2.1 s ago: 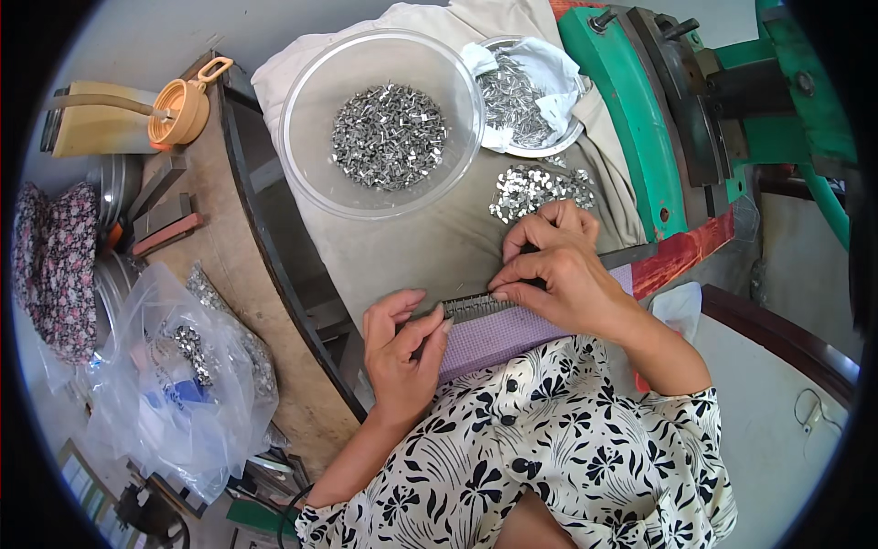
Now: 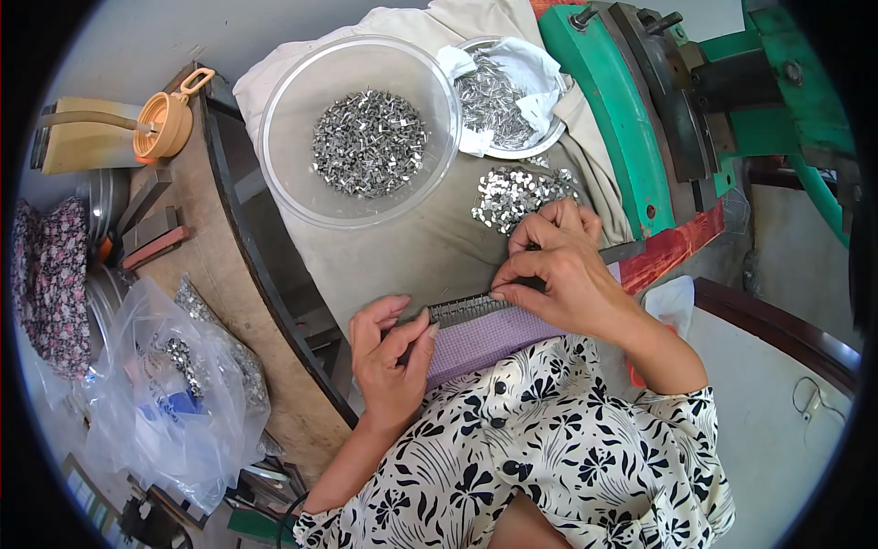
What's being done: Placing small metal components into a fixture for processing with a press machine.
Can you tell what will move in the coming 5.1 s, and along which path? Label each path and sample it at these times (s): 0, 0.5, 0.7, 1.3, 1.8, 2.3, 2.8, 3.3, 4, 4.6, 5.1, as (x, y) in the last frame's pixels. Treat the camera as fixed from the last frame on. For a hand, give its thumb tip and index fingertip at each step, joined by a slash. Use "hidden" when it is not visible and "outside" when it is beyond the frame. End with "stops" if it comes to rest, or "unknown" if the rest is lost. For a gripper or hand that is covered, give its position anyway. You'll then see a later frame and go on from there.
long slotted metal fixture: (466, 309) (467, 308) (467, 308) (472, 307) (473, 307) (473, 307) (478, 305) (473, 306) (511, 307) (511, 307) (476, 308)
right hand: (504, 299)/(508, 285) (512, 293)/(521, 280) (509, 293)/(521, 278) (513, 295)/(523, 281) (527, 281)/(530, 266) (493, 242)/(493, 230) (502, 245)/(505, 237) (523, 293)/(526, 285) (509, 296)/(508, 276) (540, 137)/(548, 130) (533, 295)/(538, 285)

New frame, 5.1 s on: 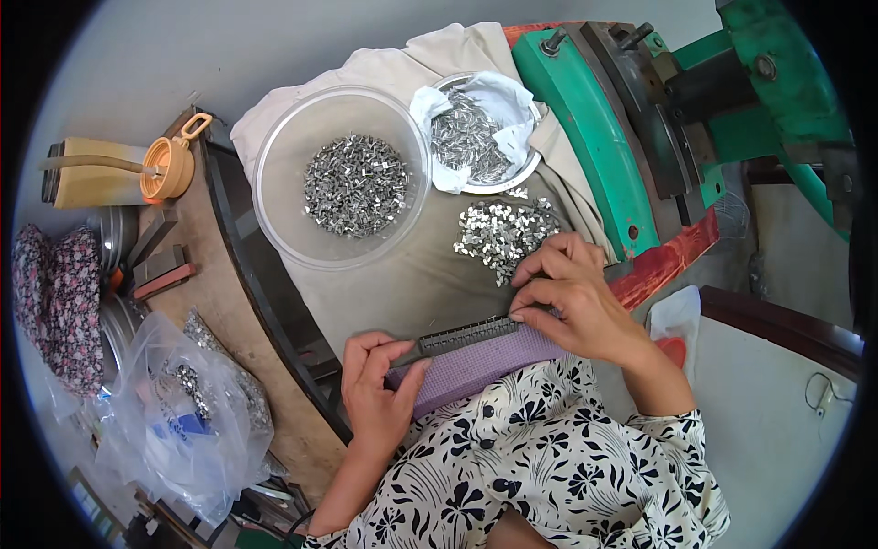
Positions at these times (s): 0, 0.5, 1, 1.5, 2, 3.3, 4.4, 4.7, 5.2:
long slotted metal fixture: (460, 338) (462, 335) (461, 339) (460, 339) (441, 344) (442, 342) (467, 339) stops
flat dark metal bar: (617, 270) (617, 270) (617, 270) (617, 270) (617, 270) (617, 270) (597, 279) stops
left hand: (424, 366)/(405, 346) (425, 362)/(410, 345) (423, 365)/(413, 354) (434, 363)/(421, 346) (437, 362)/(424, 347) (438, 364)/(423, 345) (431, 366)/(422, 353) stops
right hand: (520, 321)/(524, 312) (524, 324)/(525, 309) (614, 299)/(622, 291) (493, 354)/(482, 349) (471, 352)/(460, 345) (460, 340)/(456, 328) (613, 294)/(623, 264) (653, 325)/(662, 306) unknown

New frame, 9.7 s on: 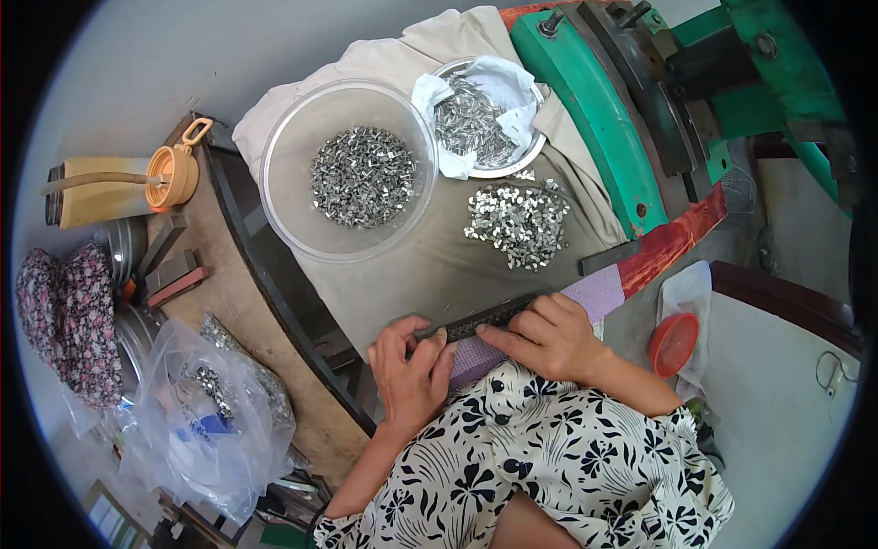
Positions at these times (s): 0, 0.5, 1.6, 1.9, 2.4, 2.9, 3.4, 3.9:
flat dark metal bar: (608, 257) (609, 257) (613, 255) (607, 256) (611, 258) (615, 262) (489, 325) (460, 323)
right hand: (511, 347)/(484, 332) (630, 268)/(636, 244) (559, 316)/(546, 303) (618, 278)/(621, 259) (625, 274)/(630, 249) (627, 282)/(635, 260) (537, 330)/(528, 306) (479, 318)/(488, 308)

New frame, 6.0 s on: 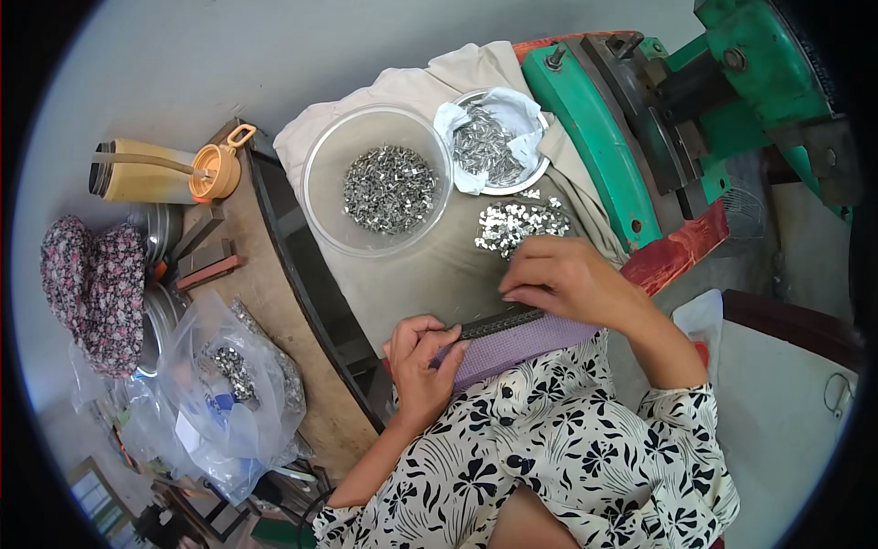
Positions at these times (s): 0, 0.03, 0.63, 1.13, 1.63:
long slotted metal fixture: (494, 324) (494, 324) (484, 330) (475, 336) (478, 335)
right hand: (513, 303)/(512, 290) (505, 302)/(504, 290) (484, 320)/(478, 313) (467, 313)/(468, 304) (471, 313)/(469, 302)

